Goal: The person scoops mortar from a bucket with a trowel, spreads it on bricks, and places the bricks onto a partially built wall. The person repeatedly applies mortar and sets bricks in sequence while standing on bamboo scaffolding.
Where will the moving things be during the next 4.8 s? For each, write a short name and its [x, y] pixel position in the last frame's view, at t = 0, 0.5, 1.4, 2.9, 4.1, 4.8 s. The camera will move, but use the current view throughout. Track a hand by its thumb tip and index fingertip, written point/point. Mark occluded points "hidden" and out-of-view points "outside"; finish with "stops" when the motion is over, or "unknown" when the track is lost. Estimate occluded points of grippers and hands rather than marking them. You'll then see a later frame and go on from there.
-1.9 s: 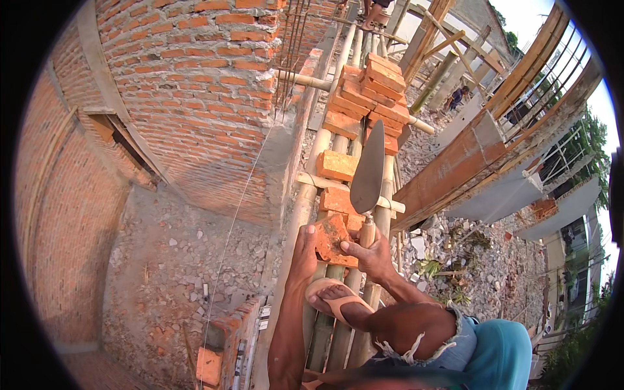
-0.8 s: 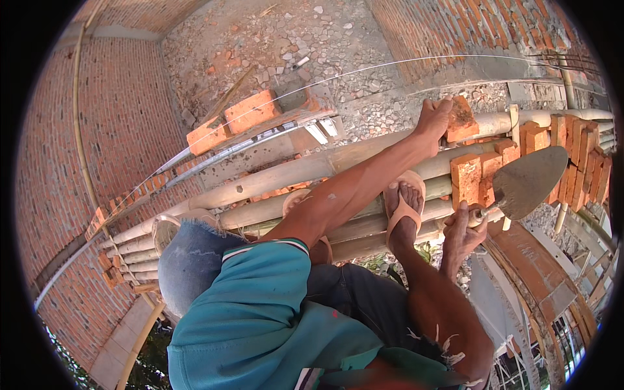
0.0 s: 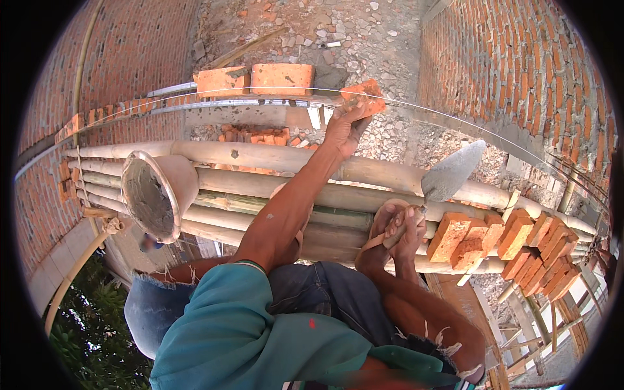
steel trowel with wooden handle: [449, 175] [448, 180] [447, 179] [350, 91] [366, 95] [382, 74]
orange half brick: [363, 99] [332, 80] [334, 81] [332, 86] [334, 87] [332, 91]
left hand: [362, 102]/[358, 100] [336, 85]/[337, 91] [340, 87]/[340, 96] [323, 85]/[326, 68] [321, 109]/[327, 67] [329, 111]/[327, 90]
right hand: [410, 210]/[408, 212] [411, 211]/[408, 217] [415, 210]/[409, 216] [357, 142]/[371, 128] [369, 151]/[383, 138] [397, 109]/[405, 101]

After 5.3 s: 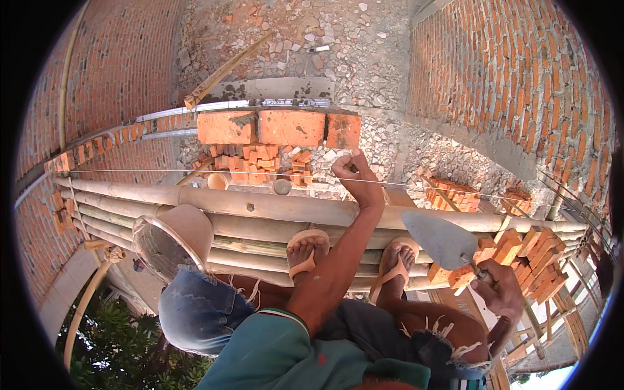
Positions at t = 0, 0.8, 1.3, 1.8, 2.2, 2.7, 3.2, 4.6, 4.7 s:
steel trowel with wooden handle: [447, 243] [361, 98] [317, 80] [368, 83] [375, 85] [356, 89] [344, 64] [224, 223] [222, 226]
mortar bucket: [174, 245] [174, 245] [174, 245] [174, 245] [174, 245] [174, 245] [174, 245] [192, 240] [192, 240]
left hand: [356, 149]/[350, 155] [321, 130]/[313, 126] [318, 138]/[317, 128] [322, 145]/[331, 130] [338, 139]/[338, 128] [348, 141]/[338, 129] [333, 150]/[322, 151] [145, 259]/[156, 241] [146, 260]/[156, 241]
right hand: [477, 284]/[482, 274] [392, 99]/[391, 90] [366, 92]/[371, 84] [409, 119]/[412, 103] [425, 102]/[421, 89] [389, 65]/[380, 62] [374, 64]/[364, 55] [242, 229]/[253, 216] [239, 233]/[251, 221]

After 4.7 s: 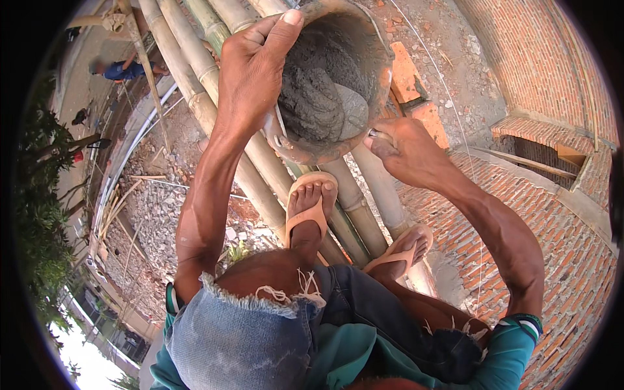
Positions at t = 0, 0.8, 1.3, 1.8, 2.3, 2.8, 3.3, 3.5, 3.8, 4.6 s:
steel trowel with wooden handle: [350, 112] [330, 81] [505, 115] [468, 160] [453, 145] [472, 151] [471, 157] [473, 153] [472, 150] [477, 151]
mortar bucket: [324, 82] [281, 64] [254, 56] stops
left hand: [298, 16]/[303, 28] [198, 16]/[208, 38] [312, 34]/[316, 13] [401, 124]/[381, 144] [410, 123]/[408, 119] [408, 147]/[412, 144] stops
right hand: [370, 139]/[381, 143] [383, 129]/[388, 135] [514, 159]/[504, 165] [469, 196]/[468, 209] [453, 188]/[459, 173] [492, 174]/[494, 164] [497, 171]/[497, 163] [498, 168]/[498, 160] [498, 164]/[497, 154] [500, 167]/[501, 158]

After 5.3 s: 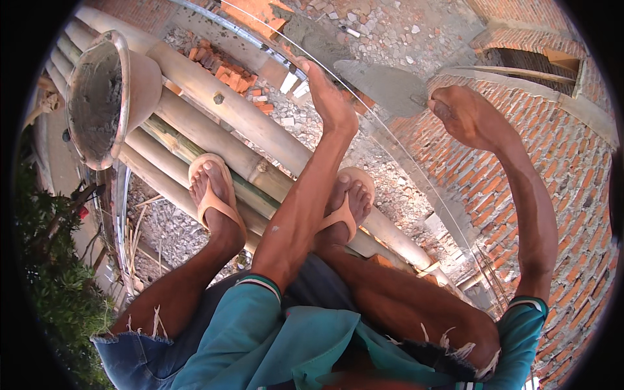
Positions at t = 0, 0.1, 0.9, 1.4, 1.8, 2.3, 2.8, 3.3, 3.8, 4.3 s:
steel trowel with wooden handle: [395, 90] [403, 99] [98, 25] [162, 78] [159, 95] [303, 13] [410, 99] [408, 104] [408, 105] [402, 109]
mortar bucket: [110, 97] [110, 97] [110, 95] [136, 85] [132, 85] [115, 92] [106, 112] stops
left hand: [301, 63]/[314, 55] [307, 65]/[312, 57] [71, 128]/[67, 131] [87, 126]/[85, 115] [84, 123]/[83, 112] [81, 136]/[85, 127] [51, 120]/[51, 109] [62, 125]/[63, 88] [303, 111]/[301, 118] [342, 99]/[357, 92]
right hand: [431, 102]/[447, 112] [442, 110]/[453, 119] outside [177, 56]/[193, 42] [192, 71]/[221, 64] [403, 37]/[401, 42] [436, 132]/[440, 131] [431, 139]/[434, 141] [437, 142]/[437, 142] [436, 135]/[440, 140]

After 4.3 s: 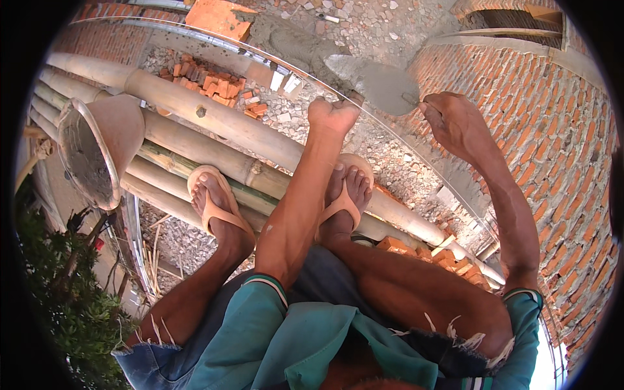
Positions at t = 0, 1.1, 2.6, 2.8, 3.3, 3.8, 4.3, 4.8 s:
steel trowel with wooden handle: [384, 86] [384, 79] [385, 109] [358, 91] [291, 25] outside [130, 117] [177, 121]
mortar bucket: [98, 149] [98, 149] [98, 149] [98, 149] [98, 149] [114, 128] [136, 107] [140, 112]
left hand: [325, 87]/[339, 77] [308, 82]/[335, 70] [241, 100]/[263, 86] [240, 106]/[262, 91] [205, 120]/[213, 104] [55, 154]/[65, 155] [64, 139]/[70, 123] [71, 152]/[75, 134]
right hand: [424, 107]/[430, 111] [421, 80]/[433, 95] [426, 149]/[432, 143] [396, 130]/[408, 124] [328, 46]/[349, 49] [351, 7]/[354, 1] [169, 91]/[167, 85] [202, 112]/[227, 104]

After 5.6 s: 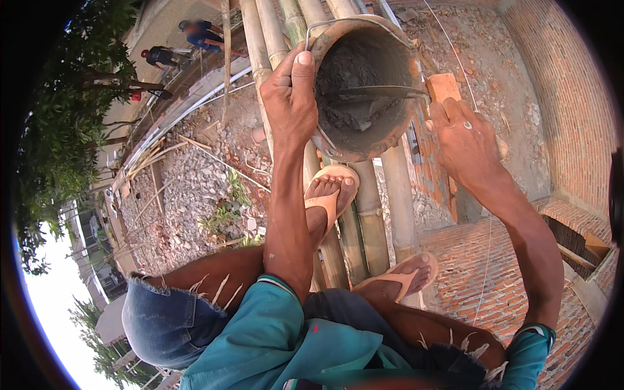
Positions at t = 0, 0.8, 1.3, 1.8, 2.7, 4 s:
steel trowel with wooden handle: [385, 93] [357, 119] [520, 124] [486, 134] [493, 139] [520, 125]
mortar bucket: [363, 88] [342, 82] [287, 77] [294, 79] stops
left hand: [306, 52]/[310, 42] [267, 53]/[280, 45] [239, 63]/[224, 61] [432, 105]/[437, 100] [446, 123]/[450, 116] [244, 76]/[224, 67]
right hand: [443, 130]/[444, 119] [387, 133]/[397, 159] [535, 166]/[521, 174] [479, 176]/[480, 173] [525, 175]/[522, 167] [538, 193]/[542, 182]

